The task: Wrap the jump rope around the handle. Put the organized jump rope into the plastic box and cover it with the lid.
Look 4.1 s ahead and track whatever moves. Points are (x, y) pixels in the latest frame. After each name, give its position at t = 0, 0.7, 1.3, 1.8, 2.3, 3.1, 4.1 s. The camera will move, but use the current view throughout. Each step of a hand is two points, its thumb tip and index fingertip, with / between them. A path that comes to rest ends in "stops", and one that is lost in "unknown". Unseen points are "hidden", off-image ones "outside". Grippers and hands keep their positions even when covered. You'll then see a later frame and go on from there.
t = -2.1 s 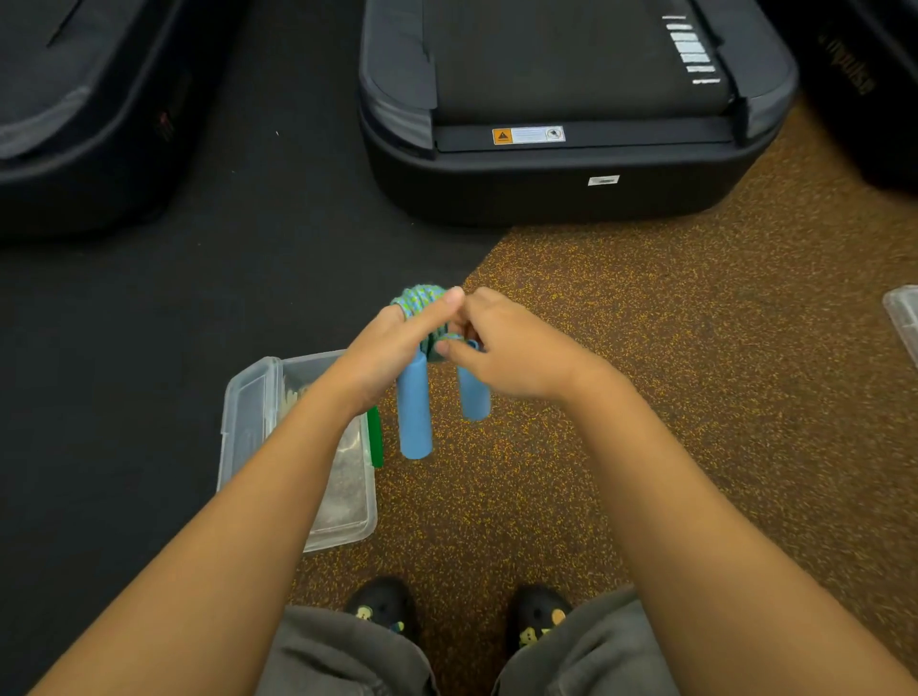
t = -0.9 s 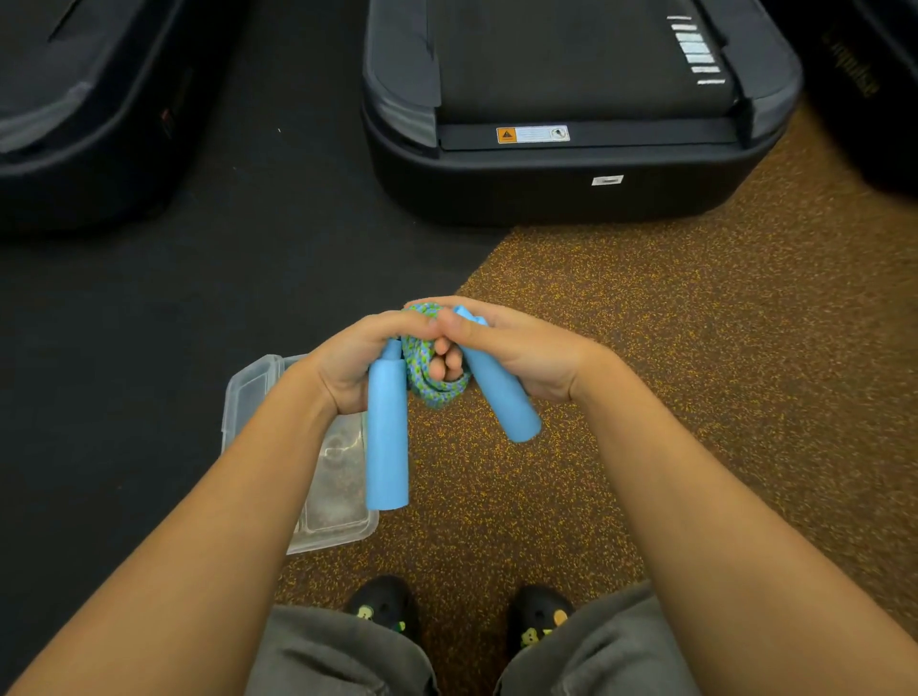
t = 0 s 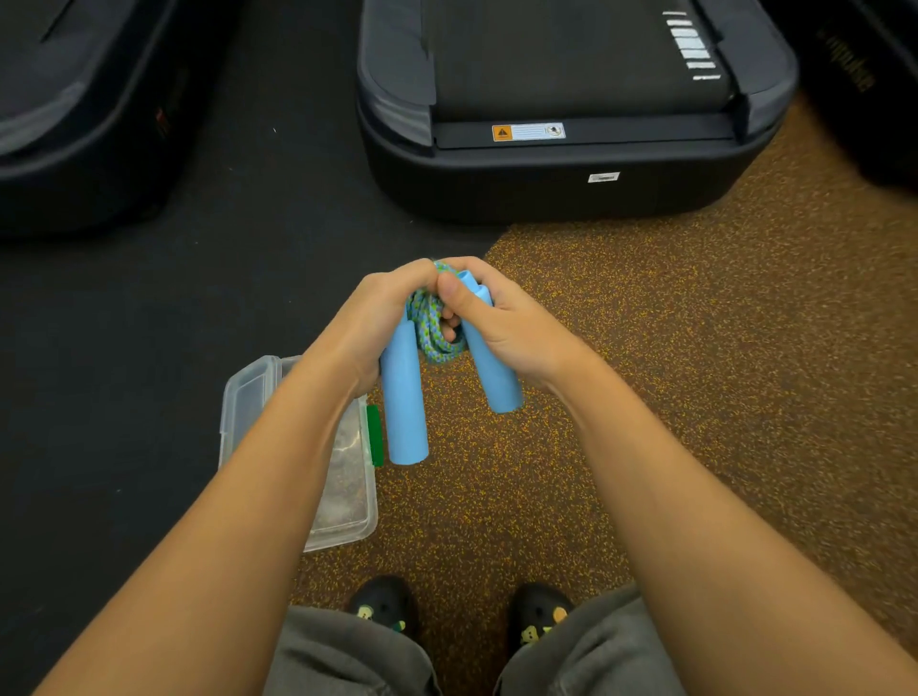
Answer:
green jump rope with blue handles: (436, 344) (449, 337) (500, 300) (473, 317) (453, 324) (414, 361) (170, 565)
left hand: (452, 288)/(463, 310) (421, 244)/(442, 281) (475, 374)/(476, 325) (461, 327)/(466, 299) (408, 248)/(446, 270) (418, 303)/(357, 277) (50, 510)/(96, 496)
right hand: (433, 280)/(419, 279) (416, 285)/(423, 268) (476, 245)/(477, 253) (444, 259)/(440, 255) (429, 268)/(421, 278) (387, 293)/(396, 308) (218, 425)/(227, 427)

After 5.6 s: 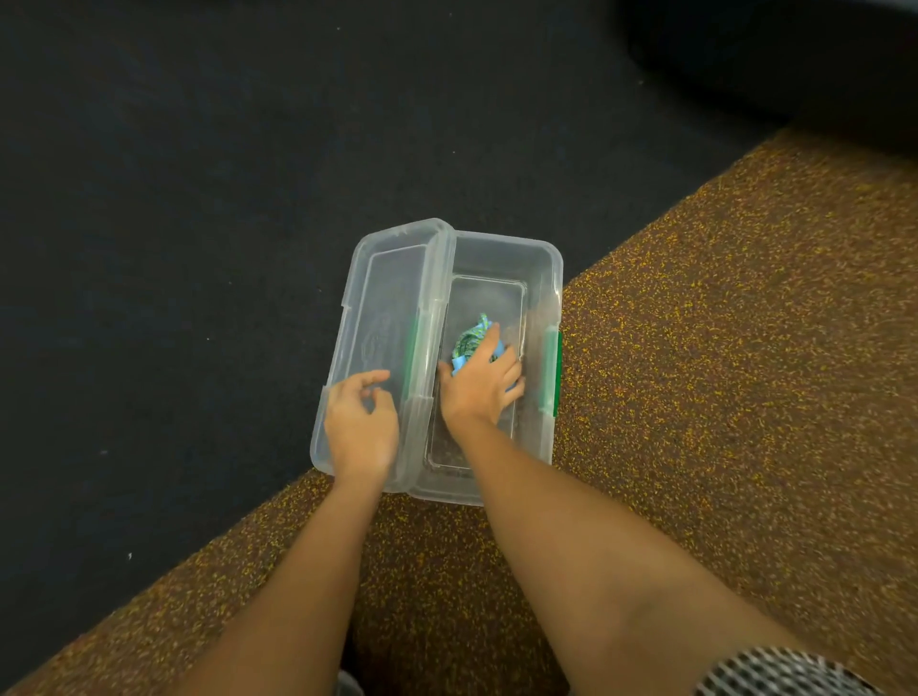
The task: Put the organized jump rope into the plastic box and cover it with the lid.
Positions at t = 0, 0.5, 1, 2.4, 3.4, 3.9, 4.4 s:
green jump rope with blue handles: (475, 344) (472, 350) (482, 379) stops
clear plastic box lid: (387, 344) (387, 344) (385, 344) (492, 360) (482, 362) stops
left hand: (372, 393)/(385, 372) (367, 389)/(379, 367) (359, 380)/(374, 358) (409, 382)/(428, 386) (414, 387)/(430, 386) (430, 369)/(406, 363) (427, 361)/(414, 339)
right hand: (445, 360)/(500, 325) (445, 347)/(508, 320) (417, 333)/(438, 341) (558, 365)/(564, 354) (544, 364)/(548, 359) (532, 372)/(538, 371) (542, 368)/(558, 353)

